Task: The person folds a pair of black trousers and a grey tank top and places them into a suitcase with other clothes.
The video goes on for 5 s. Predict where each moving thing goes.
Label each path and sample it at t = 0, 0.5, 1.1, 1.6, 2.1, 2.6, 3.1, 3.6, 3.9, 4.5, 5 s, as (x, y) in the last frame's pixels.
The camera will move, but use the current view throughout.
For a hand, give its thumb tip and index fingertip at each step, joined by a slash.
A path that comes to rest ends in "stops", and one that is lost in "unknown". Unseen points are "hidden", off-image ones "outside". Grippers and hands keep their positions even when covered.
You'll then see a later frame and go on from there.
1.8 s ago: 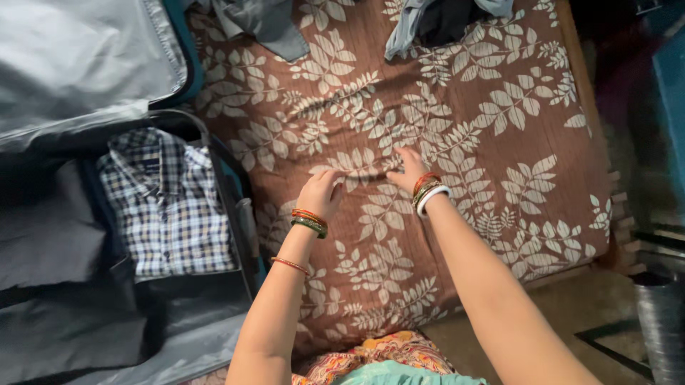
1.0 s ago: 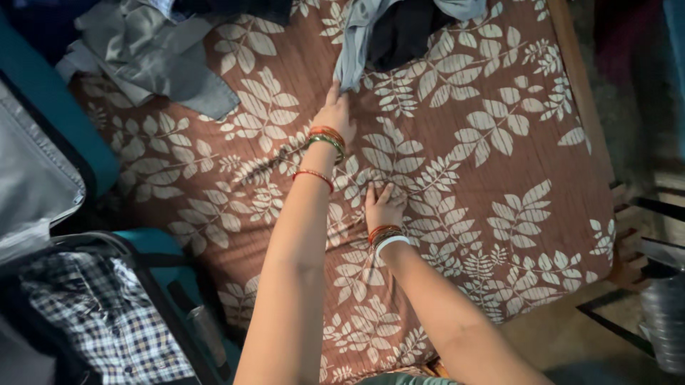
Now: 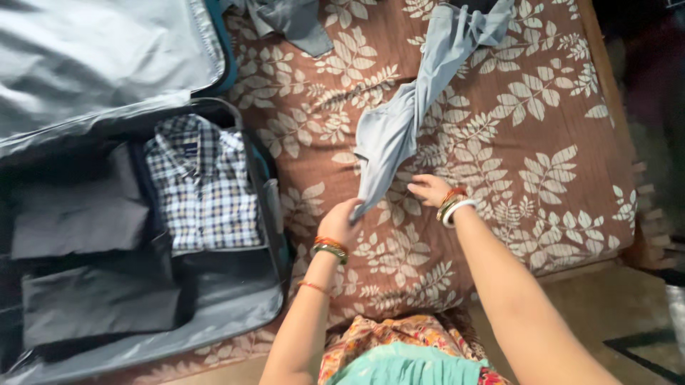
grey tank top: (407, 109) (403, 158) (384, 249) (421, 252) (466, 256) (446, 246) (455, 231) (433, 249) (451, 215) (437, 211) (435, 206)
left hand: (362, 218)/(359, 201) (363, 261)/(365, 245) (347, 275)/(352, 260) (381, 236)/(390, 224) (490, 265)/(483, 234) (450, 228)/(449, 218) (424, 252)/(423, 236) (464, 289)/(463, 239) (386, 211)/(385, 199) (392, 212)/(421, 210) (433, 218)/(447, 206)
right hand: (407, 192)/(411, 178) (384, 222)/(385, 216) (415, 290)/(407, 282) (464, 296)/(477, 294) (526, 253)/(518, 228) (487, 307)/(483, 256) (526, 264)/(493, 247) (456, 276)/(445, 247) (526, 246)/(490, 229) (505, 206)/(506, 191) (453, 244)/(447, 218)

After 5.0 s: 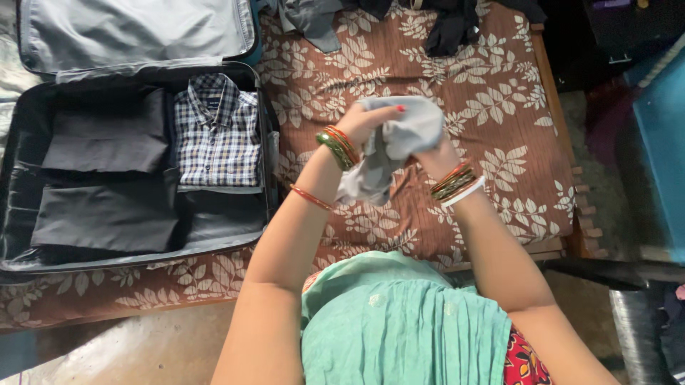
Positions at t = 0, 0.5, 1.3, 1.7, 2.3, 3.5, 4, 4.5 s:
grey tank top: (394, 141) (412, 136) (388, 129) (396, 122) (408, 122) (423, 124) (348, 165) (402, 150)
left hand: (392, 105)/(403, 107) (368, 138)/(372, 118) (366, 105)/(385, 105) (374, 110)/(383, 103) (354, 133)/(339, 114) (337, 103)/(360, 102) (382, 89)/(405, 56) (354, 80)/(364, 101)
right hand: (405, 142)/(402, 122) (456, 111)/(440, 92) (454, 123)/(444, 116) (399, 169)/(391, 145) (511, 105)/(495, 109) (562, 71)/(537, 42) (389, 179)/(383, 166) (432, 145)/(420, 147)

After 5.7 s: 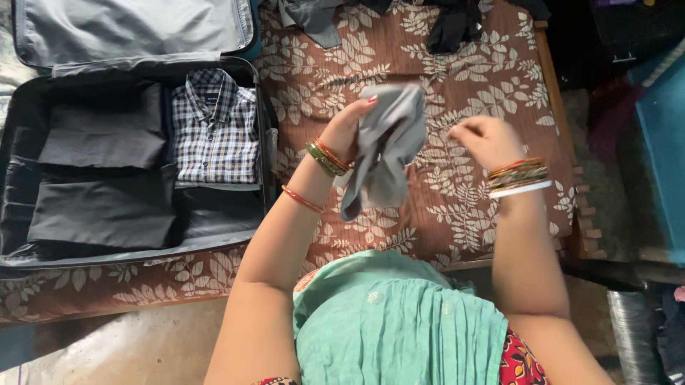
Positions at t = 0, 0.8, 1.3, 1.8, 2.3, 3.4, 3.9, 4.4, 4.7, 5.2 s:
grey tank top: (385, 148) (381, 137) (385, 113) (433, 144) (431, 144) (429, 138) (449, 116) (436, 109) (419, 152) (428, 143)
left hand: (371, 103)/(390, 106) (337, 103)/(357, 78) (415, 98)/(420, 119) (377, 158)/(357, 129) (356, 133)/(350, 115) (329, 84)/(343, 59) (356, 110)/(372, 44) (401, 83)/(405, 16) (432, 121)/(464, 80) (425, 112)/(420, 78)
right hand: (455, 134)/(452, 132) (428, 126)/(426, 99) (411, 123)/(415, 103) (547, 78)/(538, 86) (522, 100)/(518, 98) (550, 91)/(540, 93) (571, 97)/(563, 82) (487, 103)/(490, 76) (440, 113)/(438, 86) (446, 124)/(438, 89)

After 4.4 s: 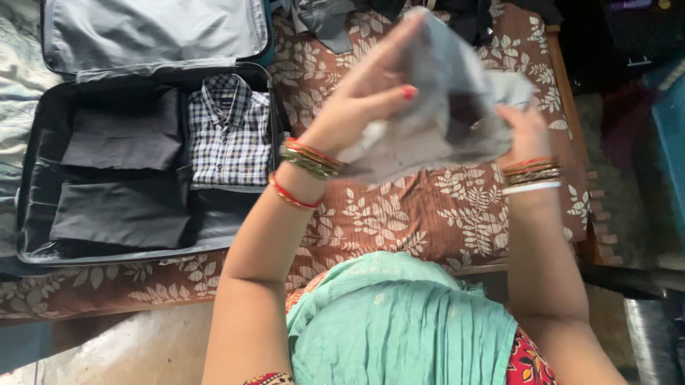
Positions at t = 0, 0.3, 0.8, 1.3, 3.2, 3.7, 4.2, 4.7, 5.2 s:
grey tank top: (439, 112) (422, 155) (431, 146) (418, 122) (521, 156) (477, 163) (480, 168) (459, 169) (464, 173)
left hand: (401, 87)/(403, 21) (434, 124)/(466, 82) (427, 115)/(422, 82) (311, 48)/(319, 40) (459, 42)/(460, 41) (347, 91)/(347, 92) (356, 115)/(360, 93) (447, 237)/(448, 230) (444, 253)/(446, 242)
right hand: (492, 105)/(494, 77) (443, 116)/(441, 88) (449, 127)/(441, 92) (585, 119)/(580, 94) (470, 261)/(466, 256) (390, 250)/(392, 244) (390, 256)/(389, 250) (568, 232)/(573, 218) (602, 231)/(596, 229)

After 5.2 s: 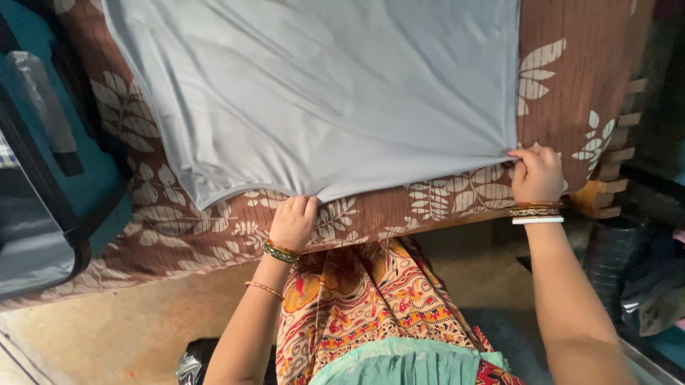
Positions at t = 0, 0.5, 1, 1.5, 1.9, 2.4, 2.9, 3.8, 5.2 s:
grey tank top: (337, 86) (336, 84) (330, 73) (297, 77) (269, 72) (272, 67) (267, 71) (306, 62) (301, 48)
left hand: (310, 210)/(313, 194) (298, 185)/(298, 178) (285, 137)/(285, 130) (206, 211)/(201, 192) (169, 213)/(170, 201) (157, 188)/(151, 190) (188, 173)/(182, 155) (262, 131)/(257, 120) outside
right hand: (524, 159)/(516, 157) (521, 132)/(521, 129) (518, 82)/(522, 83) (341, 151)/(326, 143) (263, 149)/(263, 138) (265, 127)/(275, 119) (263, 140)/(263, 125) (492, 91)/(491, 81) outside

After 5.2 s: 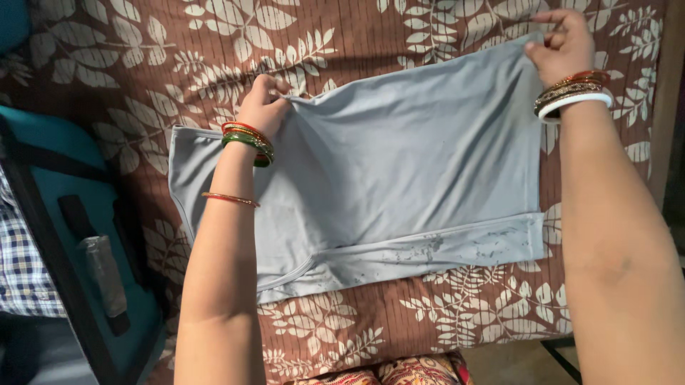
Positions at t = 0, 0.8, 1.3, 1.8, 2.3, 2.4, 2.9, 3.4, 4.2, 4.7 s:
grey tank top: (369, 176) (369, 192) (358, 201) (351, 196) (332, 207) (330, 206) (331, 206) (346, 206) (346, 206) (343, 211)
left hand: (286, 97)/(278, 88) (286, 117)/(285, 110) (295, 191)/(287, 184) (160, 156)/(150, 149) (136, 162)/(139, 168) (140, 178)/(136, 180) (140, 183)/(118, 180) (276, 190)/(272, 167) (345, 210)/(354, 191) (507, 145)/(479, 133)
right hand: (530, 48)/(544, 23) (544, 82)/(550, 74) (525, 158)/(523, 144) (263, 199)/(253, 183) (258, 202)/(249, 195) (260, 206)/(249, 198) (269, 213)/(257, 200) (390, 215)/(393, 191) (520, 157)/(516, 146) (493, 235)/(520, 225)

